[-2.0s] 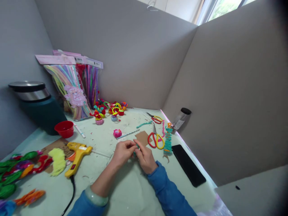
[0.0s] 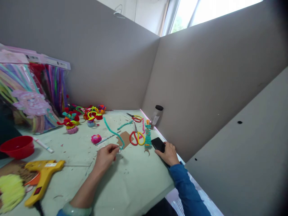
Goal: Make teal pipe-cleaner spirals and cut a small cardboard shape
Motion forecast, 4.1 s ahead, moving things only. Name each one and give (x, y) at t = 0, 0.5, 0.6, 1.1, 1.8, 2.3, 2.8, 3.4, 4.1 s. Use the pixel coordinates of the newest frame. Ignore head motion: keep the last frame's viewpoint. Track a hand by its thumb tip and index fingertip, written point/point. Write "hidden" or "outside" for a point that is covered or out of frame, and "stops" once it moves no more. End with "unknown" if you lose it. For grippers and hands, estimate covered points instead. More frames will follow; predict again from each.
teal pipe cleaner wound on a small ring: (115, 134) (109, 141) (110, 140) (107, 162) (122, 136) (123, 135) (122, 135) (121, 132) (120, 132)
right hand: (157, 150)/(164, 143) (130, 158)/(133, 145) (122, 159)/(124, 148) (121, 156)/(117, 157) (118, 142)/(121, 147) stops

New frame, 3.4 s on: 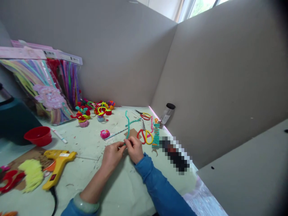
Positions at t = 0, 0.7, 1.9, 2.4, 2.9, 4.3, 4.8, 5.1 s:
teal pipe cleaner wound on a small ring: (129, 129) (128, 129) (129, 130) (126, 135) (124, 134) (120, 132) stops
left hand: (125, 145)/(126, 146) (125, 145)/(127, 147) (125, 145)/(126, 149) (125, 146)/(125, 148) (125, 145)/(125, 147) (121, 132)/(121, 132) (121, 132)/(119, 135) (121, 132)/(120, 132)
right hand: (126, 140)/(127, 146) (127, 139)/(127, 145) (127, 139)/(128, 144) outside outside (125, 132)/(121, 131) (123, 134)/(119, 134) (123, 134)/(119, 135)

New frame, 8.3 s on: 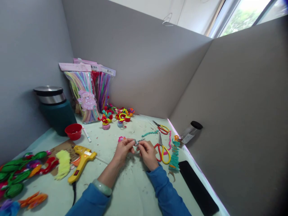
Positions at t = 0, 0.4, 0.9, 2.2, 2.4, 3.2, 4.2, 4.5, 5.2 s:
teal pipe cleaner wound on a small ring: (136, 143) (136, 144) (137, 144) (140, 136) (139, 136) (135, 134) (137, 138) (138, 135) (144, 138)
left hand: (136, 141)/(136, 142) (137, 143)/(136, 144) (136, 147)/(138, 150) (136, 147)/(138, 147) (136, 148)/(138, 150) (136, 145)/(136, 148) (138, 146)/(139, 147) (139, 147)/(140, 148) (139, 148)/(140, 149)

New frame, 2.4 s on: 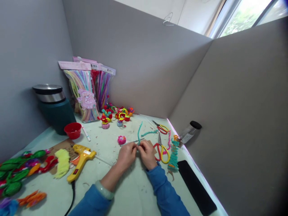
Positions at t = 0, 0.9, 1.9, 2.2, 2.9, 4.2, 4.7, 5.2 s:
right hand: (139, 146)/(139, 149) (141, 143)/(140, 143) (139, 146)/(141, 147) (141, 144)/(140, 142) (141, 145)/(141, 144) (139, 145)/(139, 148) stops

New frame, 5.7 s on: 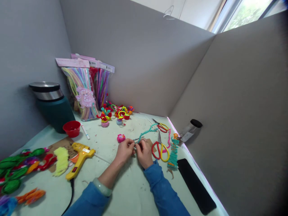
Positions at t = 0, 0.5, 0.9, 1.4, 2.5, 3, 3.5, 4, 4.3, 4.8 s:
teal pipe cleaner wound on a small ring: (143, 134) (143, 134) (143, 134) (141, 131) (141, 130) (142, 132) (140, 131) stops

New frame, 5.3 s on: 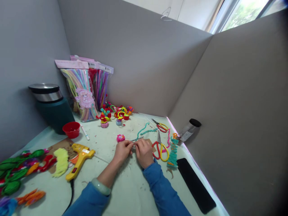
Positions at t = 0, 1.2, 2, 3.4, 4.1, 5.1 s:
teal pipe cleaner wound on a small ring: (141, 131) (142, 132) (141, 131) (149, 140) (146, 153) (134, 130)

